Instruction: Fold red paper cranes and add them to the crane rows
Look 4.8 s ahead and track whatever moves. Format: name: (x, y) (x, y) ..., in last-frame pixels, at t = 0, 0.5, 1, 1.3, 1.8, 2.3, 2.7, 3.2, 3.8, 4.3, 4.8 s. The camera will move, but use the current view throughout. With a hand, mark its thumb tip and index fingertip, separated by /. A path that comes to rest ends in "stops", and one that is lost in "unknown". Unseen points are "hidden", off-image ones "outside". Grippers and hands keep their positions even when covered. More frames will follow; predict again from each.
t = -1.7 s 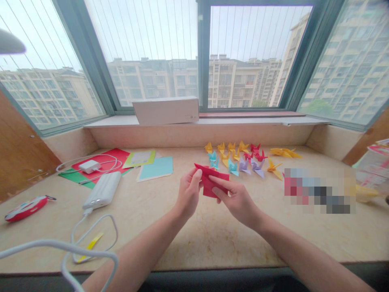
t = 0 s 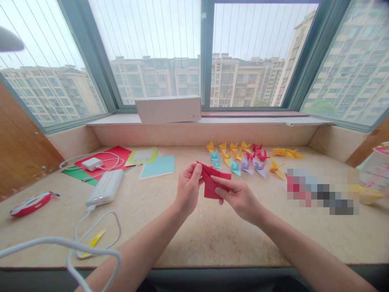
partly folded red origami paper: (213, 181) (213, 181) (213, 181) (213, 181) (212, 182) (212, 182) (212, 180) (212, 178) (217, 171) stops
left hand: (202, 164)/(205, 169) (200, 163)/(207, 166) (203, 164)/(210, 163) (202, 164)/(209, 162) (204, 165)/(208, 165) (201, 164)/(206, 166) (189, 158)/(196, 161) (205, 164)/(213, 167) (217, 173)/(218, 172) (219, 176)/(220, 172) (219, 175)/(219, 173)
right hand: (216, 190)/(209, 177) (218, 190)/(210, 177) (216, 190)/(209, 178) (217, 190)/(210, 177) (216, 190)/(209, 178) (215, 191)/(208, 179) (216, 191)/(209, 179) (216, 186)/(217, 177) (222, 178)/(218, 179) stops

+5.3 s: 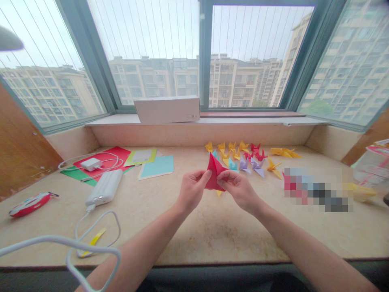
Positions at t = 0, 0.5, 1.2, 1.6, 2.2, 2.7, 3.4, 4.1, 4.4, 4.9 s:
partly folded red origami paper: (215, 172) (215, 178) (215, 178) (214, 185) (226, 204) (227, 193) (221, 172) (221, 178) (219, 179) (217, 178)
left hand: (214, 171)/(217, 177) (215, 172)/(217, 174) (214, 172)/(214, 178) (218, 174)/(216, 181) (230, 194)/(228, 198) (230, 202)/(230, 200) (220, 179)/(219, 167) (220, 179)/(221, 172) (220, 179)/(219, 171) (219, 182)/(212, 171)
right hand: (218, 181)/(218, 181) (219, 178)/(221, 170) (214, 186)/(216, 177) (217, 181)/(216, 174) (221, 176)/(221, 182) (232, 166)/(230, 170) (227, 169)/(226, 165) (225, 174)/(222, 170) (223, 175)/(220, 174) (222, 175)/(219, 173)

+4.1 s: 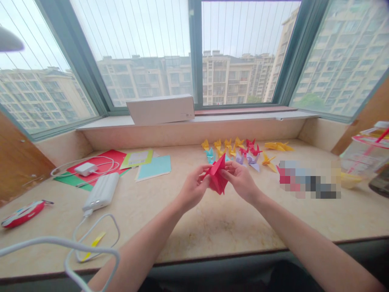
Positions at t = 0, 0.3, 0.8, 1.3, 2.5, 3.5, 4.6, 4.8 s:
partly folded red origami paper: (218, 174) (216, 176) (214, 175) (214, 171) (206, 166) (215, 168) (220, 165) (219, 165)
left hand: (216, 176)/(217, 169) (216, 176)/(215, 168) (216, 179)/(208, 169) (211, 174)/(211, 172) (209, 167)/(212, 163) (217, 177)/(222, 176) stops
right hand: (220, 170)/(218, 167) (219, 172)/(217, 171) (218, 172)/(215, 170) (219, 172)/(214, 168) (218, 179)/(209, 172) (221, 173)/(221, 172) (225, 168)/(227, 171) (227, 166)/(230, 165)

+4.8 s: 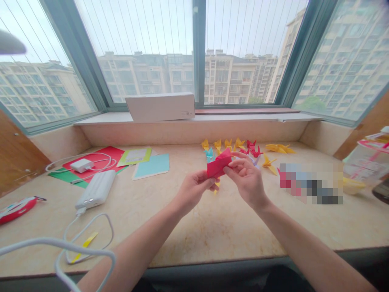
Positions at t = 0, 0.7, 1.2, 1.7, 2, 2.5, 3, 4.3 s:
partly folded red origami paper: (219, 165) (221, 165) (215, 161) (217, 161) (217, 162) (219, 161) (216, 164) (221, 179)
left hand: (219, 179)/(220, 176) (218, 178)/(221, 182) (216, 174)/(218, 184) (218, 176)/(219, 183) (220, 177)/(222, 185) (205, 165)/(209, 173) (207, 167)/(209, 172) (210, 170)/(215, 182)
right hand: (226, 168)/(230, 166) (228, 166)/(234, 161) (226, 166)/(233, 153) (222, 169)/(221, 176) (228, 165)/(226, 177) (224, 166)/(224, 164) (224, 167)/(225, 158) (226, 176)/(222, 183)

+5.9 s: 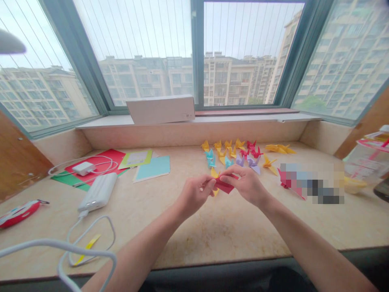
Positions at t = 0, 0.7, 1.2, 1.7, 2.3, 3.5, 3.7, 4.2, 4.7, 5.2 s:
partly folded red origami paper: (225, 183) (225, 183) (211, 161) (214, 167) (206, 167) (201, 170) (200, 173) (201, 170) (203, 173) (210, 178)
left hand: (217, 182)/(218, 187) (216, 180)/(217, 197) (206, 168)/(211, 170) (217, 178)/(217, 178) (212, 173)/(219, 189) (207, 172)/(214, 170) (207, 172)/(211, 169) (207, 171)/(213, 171) (212, 172)/(212, 176) (221, 182)/(220, 186)
right hand: (220, 177)/(220, 178) (224, 173)/(220, 173) (220, 171)/(224, 157) (218, 173)/(224, 155) (213, 179)/(207, 180) (207, 187)/(204, 194) (207, 189)/(204, 195) (208, 188)/(203, 194) (218, 174)/(217, 177) (215, 180)/(214, 174)

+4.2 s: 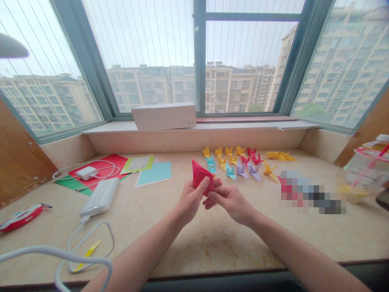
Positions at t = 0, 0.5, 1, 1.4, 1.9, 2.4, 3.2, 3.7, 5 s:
partly folded red origami paper: (202, 177) (204, 180) (211, 185) (216, 178) (216, 175) (211, 174) (213, 176) (218, 176) (223, 176)
left hand: (208, 178)/(214, 178) (213, 179)/(213, 183) (222, 189)/(221, 193) (217, 182)/(222, 191) (211, 181)/(214, 193) (210, 180)/(213, 191) (210, 180)/(216, 192) (216, 181)/(212, 195) (218, 184)/(226, 188)
right hand: (209, 194)/(204, 201) (219, 181)/(218, 184) (216, 187)/(215, 181) (220, 179)/(220, 177) (215, 182)/(216, 176) (219, 181)/(217, 178) (222, 177)/(220, 172) (218, 180)/(219, 174) (224, 176)/(225, 178)

